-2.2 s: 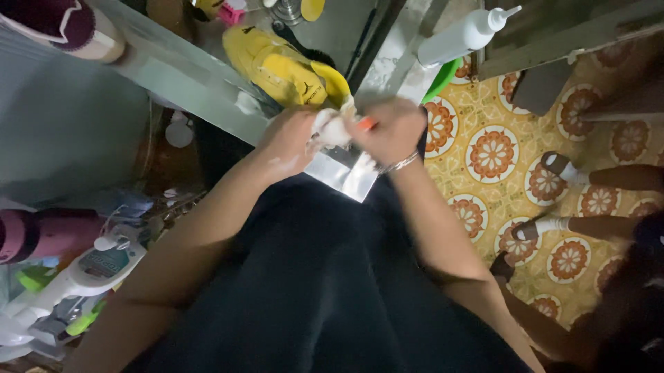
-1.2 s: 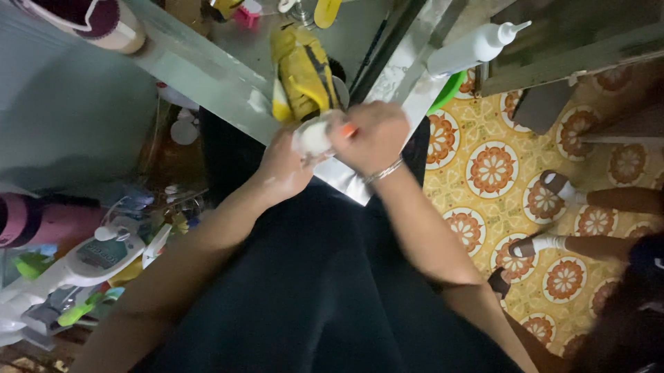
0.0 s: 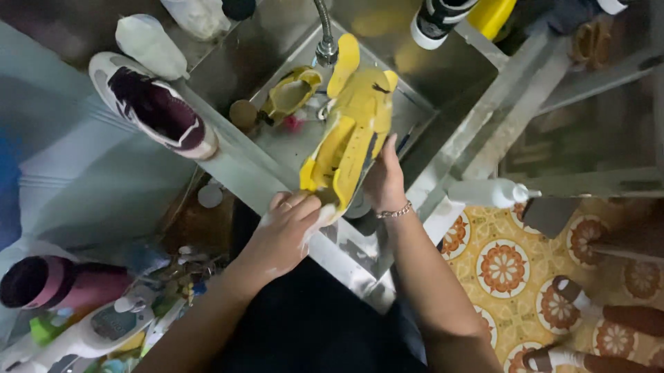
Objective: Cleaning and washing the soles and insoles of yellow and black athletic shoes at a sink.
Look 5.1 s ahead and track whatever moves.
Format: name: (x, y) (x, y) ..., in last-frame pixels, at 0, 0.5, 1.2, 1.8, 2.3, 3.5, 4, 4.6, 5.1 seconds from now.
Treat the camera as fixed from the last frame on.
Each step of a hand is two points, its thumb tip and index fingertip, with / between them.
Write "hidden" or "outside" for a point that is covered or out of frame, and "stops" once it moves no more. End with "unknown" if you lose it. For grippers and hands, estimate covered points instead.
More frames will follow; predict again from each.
yellow and black athletic shoe: (351, 137) (364, 99) (363, 96) (324, 94) (349, 97) (357, 92) stops
white scrub brush with orange handle: hidden hidden hidden hidden (402, 93) (360, 106) (376, 98) (373, 98) (371, 94)
left hand: (309, 240)/(327, 210) (339, 153)/(329, 126) (357, 123)/(346, 112) (325, 112)/(319, 102) (344, 119)/(340, 99) (346, 126)/(348, 113) (343, 124)/(346, 101) (331, 132)/(339, 104) (338, 123)/(339, 100)
right hand: (386, 137)/(356, 125) (384, 117)/(364, 107) (382, 93)/(376, 96) (338, 129)/(341, 132) (396, 111)/(404, 94) (354, 110)/(365, 109) (362, 107)/(372, 111) (360, 107)/(369, 107) (356, 101)/(365, 100)

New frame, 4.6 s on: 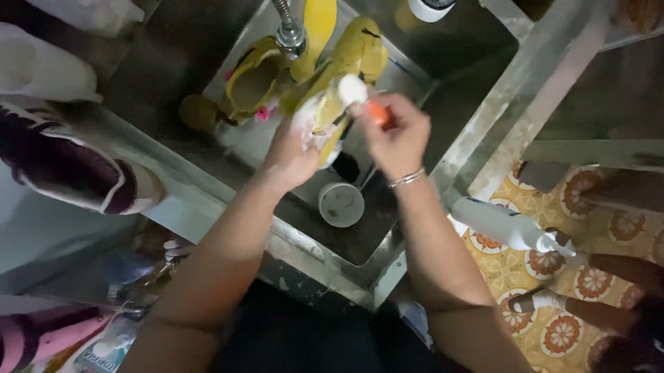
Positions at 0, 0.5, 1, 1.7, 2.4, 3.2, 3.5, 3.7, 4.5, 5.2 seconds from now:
yellow and black athletic shoe: (340, 83) (336, 88) (339, 80) (319, 88) (356, 85) (371, 76) (373, 75) (368, 80) (336, 100) (345, 92)
white scrub brush with orange handle: (365, 102) (364, 101) (332, 132) (375, 79) hidden hidden hidden hidden hidden hidden
flexible chrome faucet sprayer: (290, 38) (290, 38) (290, 38) (290, 38) (290, 38) (290, 38) (290, 38) (290, 38) (315, 33) (317, 24)
left hand: (314, 141)/(320, 105) (321, 133)/(320, 103) (313, 137)/(315, 104) (315, 126)/(309, 87) outside (316, 45)/(319, 50) (302, 21)/(299, 29) outside/(300, 13) (305, 24)/(319, 21) (310, 23)/(326, 14)
right hand: (350, 117)/(360, 112) (344, 114)/(356, 108) (331, 133)/(343, 118) (361, 87)/(372, 81) (345, 94)/(394, 62) (362, 83)/(411, 60) (361, 79)/(407, 59) (355, 84)/(399, 59) (322, 125)/(357, 84) (320, 131)/(371, 84)

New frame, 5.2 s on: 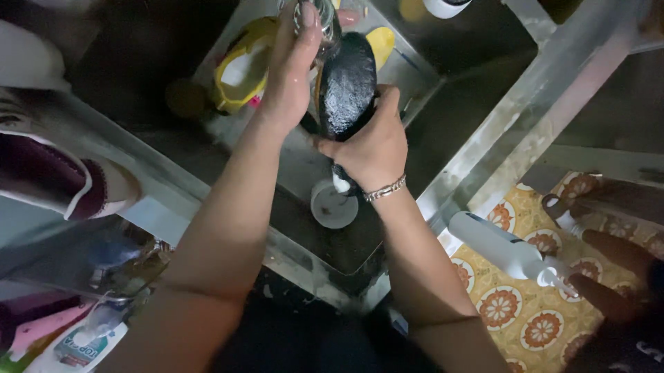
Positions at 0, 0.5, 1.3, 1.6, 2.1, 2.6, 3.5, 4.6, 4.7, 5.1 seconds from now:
yellow and black athletic shoe: (347, 98) (359, 88) (366, 86) (368, 84) (367, 78) (377, 74) (414, 71) (394, 63) stops
flexible chrome faucet sprayer: (316, 21) (325, 30) (318, 32) (319, 26) (316, 28) (316, 23) (301, 29) stops
left hand: (309, 20)/(329, 8) (309, 19)/(333, 4) (338, 74)/(347, 12) (333, 78)/(343, 28) (335, 74)/(335, 33) (350, 62)/(341, 14) (381, 70)/(374, 60) (362, 62)/(358, 56) (363, 63)/(359, 55) (368, 60)/(370, 58)
right hand: (315, 140)/(376, 92) (319, 125)/(387, 86) (320, 120)/(390, 91) (321, 115)/(394, 85) (325, 112)/(397, 83) (331, 105)/(408, 76) (359, 79)/(443, 70) (357, 81)/(432, 66) (359, 84)/(432, 66) (361, 94)/(423, 72)

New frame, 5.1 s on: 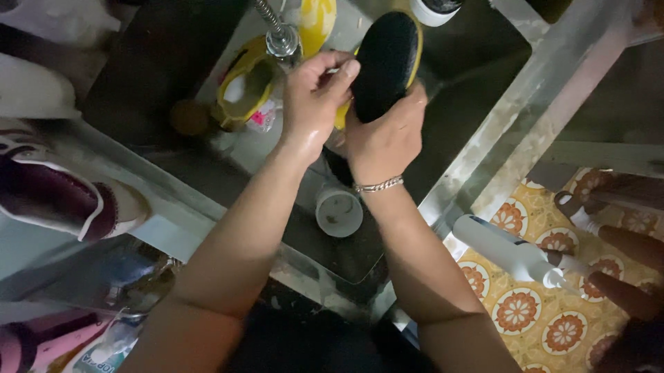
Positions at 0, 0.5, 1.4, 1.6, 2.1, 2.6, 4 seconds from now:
yellow and black athletic shoe: (384, 70) (409, 73) (399, 84) stops
left hand: (355, 67)/(358, 65) (378, 81)/(364, 60) (371, 83)/(369, 71) (369, 84)/(367, 77) (376, 92)/(366, 72) (373, 88)/(373, 70) (362, 81)/(363, 66)
right hand: (352, 100)/(409, 75) (358, 87)/(423, 70) (348, 103)/(418, 81) (345, 105)/(414, 79) (351, 108)/(417, 80) (351, 103)/(416, 82) (355, 104)/(424, 80)

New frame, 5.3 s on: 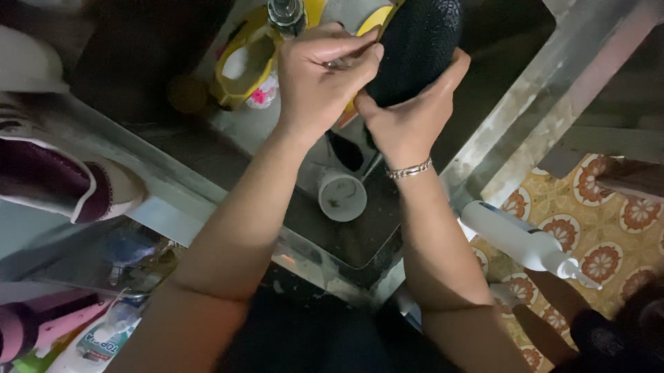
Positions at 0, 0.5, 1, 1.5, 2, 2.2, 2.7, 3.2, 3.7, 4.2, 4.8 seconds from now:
yellow and black athletic shoe: (410, 60) (408, 58) (400, 60) (407, 59) (410, 62) (402, 62) (401, 62) (399, 71) (408, 64) (402, 69) (406, 71)
left hand: (375, 50)/(377, 33) (375, 55)/(378, 42) (360, 51)/(363, 57) (366, 46)/(366, 42) (377, 53)/(376, 39) (369, 51)/(370, 44) (367, 48)/(352, 66) (366, 42)/(369, 41) (378, 64)/(372, 36) (376, 65)/(369, 37) (373, 75)/(378, 37)
right hand: (365, 84)/(441, 50) (364, 83)/(441, 51) (361, 91)/(435, 50) (363, 85)/(438, 49) (363, 84)/(437, 52) (361, 89)/(434, 50) (355, 90)/(427, 52) (359, 87)/(427, 54) (364, 76)/(438, 53) stops

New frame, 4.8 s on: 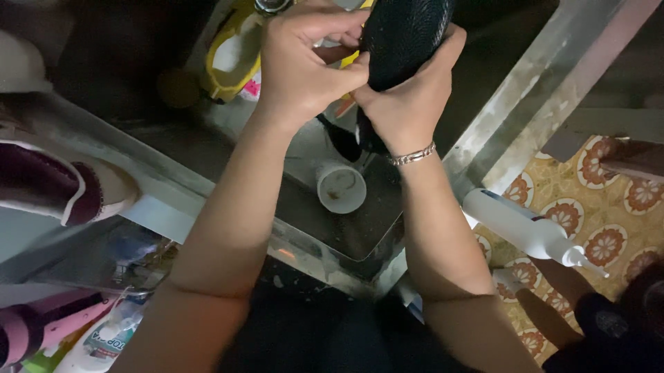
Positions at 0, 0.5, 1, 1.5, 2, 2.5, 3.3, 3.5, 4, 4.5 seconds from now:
yellow and black athletic shoe: (400, 50) (399, 47) (410, 39) (395, 71) (404, 67) (419, 61) (410, 61) (410, 68) stops
left hand: (365, 55)/(368, 12) (371, 52)/(365, 13) (358, 50)/(375, 0) (376, 30)/(372, 9) (375, 37)/(375, 16) (382, 70)/(396, 28) (385, 81)/(389, 22) (385, 71)/(407, 19) (388, 79)/(390, 14) (386, 84)/(379, 39)
right hand: (362, 57)/(434, 28) (364, 58)/(431, 28) (358, 55)/(434, 24) (420, 43)/(443, 22) (437, 51)/(466, 27) (444, 46)/(469, 35) (430, 43)/(461, 38) (431, 40)/(462, 37) (440, 44)/(463, 39) (431, 44)/(459, 45)

